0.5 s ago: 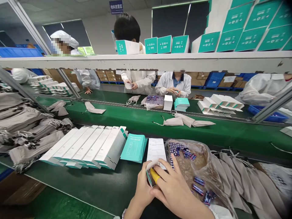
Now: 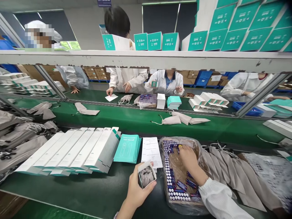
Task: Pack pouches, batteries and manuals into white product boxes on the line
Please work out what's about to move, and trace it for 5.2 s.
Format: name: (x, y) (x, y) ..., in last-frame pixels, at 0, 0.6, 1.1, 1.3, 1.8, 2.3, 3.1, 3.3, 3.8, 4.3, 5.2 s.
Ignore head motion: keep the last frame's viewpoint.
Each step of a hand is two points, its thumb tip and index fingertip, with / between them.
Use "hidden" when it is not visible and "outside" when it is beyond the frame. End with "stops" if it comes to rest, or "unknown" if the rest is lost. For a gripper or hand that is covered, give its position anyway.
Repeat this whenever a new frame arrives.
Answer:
white and teal product box: (146, 176) (149, 174) (150, 174) (148, 172) (152, 181) (150, 175) (181, 113) (181, 118) (233, 117) stops
grey drawstring pouch: (146, 177) (150, 174) (151, 172) (149, 170) hidden hidden hidden hidden hidden hidden hidden
pair of blue batteries: hidden (162, 171) (152, 182) (151, 178) hidden hidden hidden hidden hidden hidden hidden
teal user manual: (127, 148) (127, 148) (127, 148) (127, 148) (127, 148) (127, 148) (127, 148) (127, 148) (128, 147) (129, 145) (146, 155)
white printed leaflet: (151, 151) (151, 151) (151, 151) (151, 151) (151, 151) (151, 151) (151, 151) (151, 151) (151, 151) (150, 151) (146, 153)
left hand: (154, 180)/(148, 164) (159, 179)/(150, 163) (149, 181)/(149, 164) (144, 172)/(146, 162) (152, 189)/(151, 182) (149, 183)/(150, 182) (129, 155)/(127, 145) (135, 160)/(132, 146) (128, 153)/(123, 144) (121, 145)/(119, 136) (141, 158)/(142, 151)
right hand: (183, 150)/(180, 149) (164, 165)/(161, 163) (152, 173)/(152, 157) (154, 169)/(148, 158) (158, 171)/(153, 172) (157, 183)/(148, 180) (187, 119)/(189, 118) (179, 117)/(179, 117) (155, 146)/(155, 139) (157, 165)/(157, 167) (149, 177)/(148, 180)

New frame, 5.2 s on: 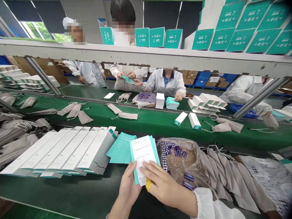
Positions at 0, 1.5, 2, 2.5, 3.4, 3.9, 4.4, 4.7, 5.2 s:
teal user manual: (144, 159) hidden hidden (194, 183) (182, 213) outside (168, 211) (168, 210) (148, 171)
white printed leaflet: (145, 158) hidden hidden (194, 183) outside outside (167, 212) (167, 210) (148, 172)
grey drawstring pouch: (222, 127) (222, 127) (285, 113) (244, 158) (167, 170) (168, 172) (156, 162) (154, 164) (152, 165)
right hand: (147, 181)/(146, 184) (217, 132)/(219, 129) (238, 120)/(241, 119) (258, 112)/(260, 120) (166, 178)/(161, 163) (167, 146)/(163, 149) (165, 163)/(153, 158) (155, 175)/(150, 166) (151, 166)/(153, 149)

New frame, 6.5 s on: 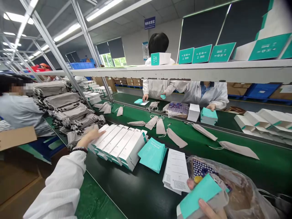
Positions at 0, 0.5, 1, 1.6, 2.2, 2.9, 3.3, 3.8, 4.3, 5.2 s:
teal user manual: (201, 196) (193, 178) (187, 162) (197, 171) (194, 178) (245, 178) (207, 182) (213, 172) (190, 187) hidden
white printed leaflet: (201, 207) hidden hidden hidden hidden (239, 188) (225, 185) (210, 182) hidden hidden
grey drawstring pouch: (218, 195) (204, 179) (192, 166) (191, 165) (198, 172) (269, 185) (224, 183) (226, 176) (191, 184) (176, 203)
white and teal product box: (103, 141) (110, 148) (177, 196) (181, 194) (190, 213) (180, 190) (186, 194) (185, 189) (190, 193) (177, 202)

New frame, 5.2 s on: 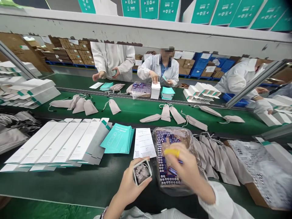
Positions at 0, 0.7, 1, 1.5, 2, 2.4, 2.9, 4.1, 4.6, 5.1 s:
grey drawstring pouch: (142, 173) (148, 167) (148, 165) (149, 164) hidden hidden hidden hidden hidden hidden
white and teal product box: (142, 173) (147, 169) (148, 168) (150, 166) (152, 174) (151, 176) (150, 171) (177, 109) (183, 110) (183, 110)
pair of blue batteries: (172, 159) (165, 160) (151, 171) (151, 170) hidden hidden hidden hidden hidden hidden
teal user manual: (118, 138) (118, 138) (118, 138) (118, 138) (118, 138) (118, 138) (118, 138) (118, 138) (121, 138) (108, 164)
left hand: (149, 176)/(145, 160) (155, 173)/(148, 157) (156, 173)/(149, 156) (144, 174)/(148, 157) (150, 180)/(151, 170) (150, 182)/(153, 174) (146, 181)/(149, 180) (119, 136)/(114, 129) (115, 135)/(112, 126) (105, 165)/(104, 154)
right hand: (166, 154)/(162, 154) (169, 154)/(165, 151) (151, 173)/(153, 154) (151, 167)/(149, 151) (155, 165)/(150, 160) (157, 178)/(149, 166) (159, 177)/(151, 175) (176, 102)/(176, 102) (146, 154)/(145, 143) (143, 164)/(144, 156)

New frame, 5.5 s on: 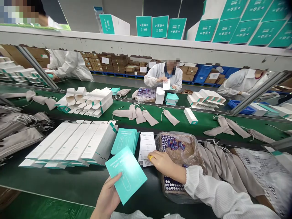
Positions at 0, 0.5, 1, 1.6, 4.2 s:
teal user manual: (126, 174) (131, 174) (150, 165) (147, 175) (170, 162)
white printed leaflet: (148, 147) (148, 148) (148, 166) (146, 176) (157, 155)
grey drawstring pouch: (140, 115) (140, 115) (140, 115) (163, 117) (179, 160)
left hand: (123, 172)/(120, 163) (128, 169)/(128, 163) (147, 160)/(147, 155) (145, 167)/(142, 162) unknown
right hand: (151, 158)/(149, 159) (152, 151)/(153, 153) (152, 193)/(153, 193) (163, 122)/(164, 119) (168, 165)/(176, 143)

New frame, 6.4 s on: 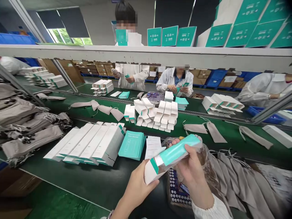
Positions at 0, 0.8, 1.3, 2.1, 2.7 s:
grey drawstring pouch: (189, 152) (152, 168) (153, 180) (155, 173) (156, 170)
white and teal product box: (155, 168) (152, 170) (153, 180) (155, 176) (156, 172)
left hand: (156, 179)/(155, 162) (161, 173)/(154, 157) (158, 182)/(152, 166) (163, 181)/(156, 164) (152, 175)/(155, 163)
right hand: (183, 142)/(180, 140) (159, 171)/(154, 164) (170, 171)/(166, 168) (167, 185)/(160, 183) (158, 176)/(156, 160)

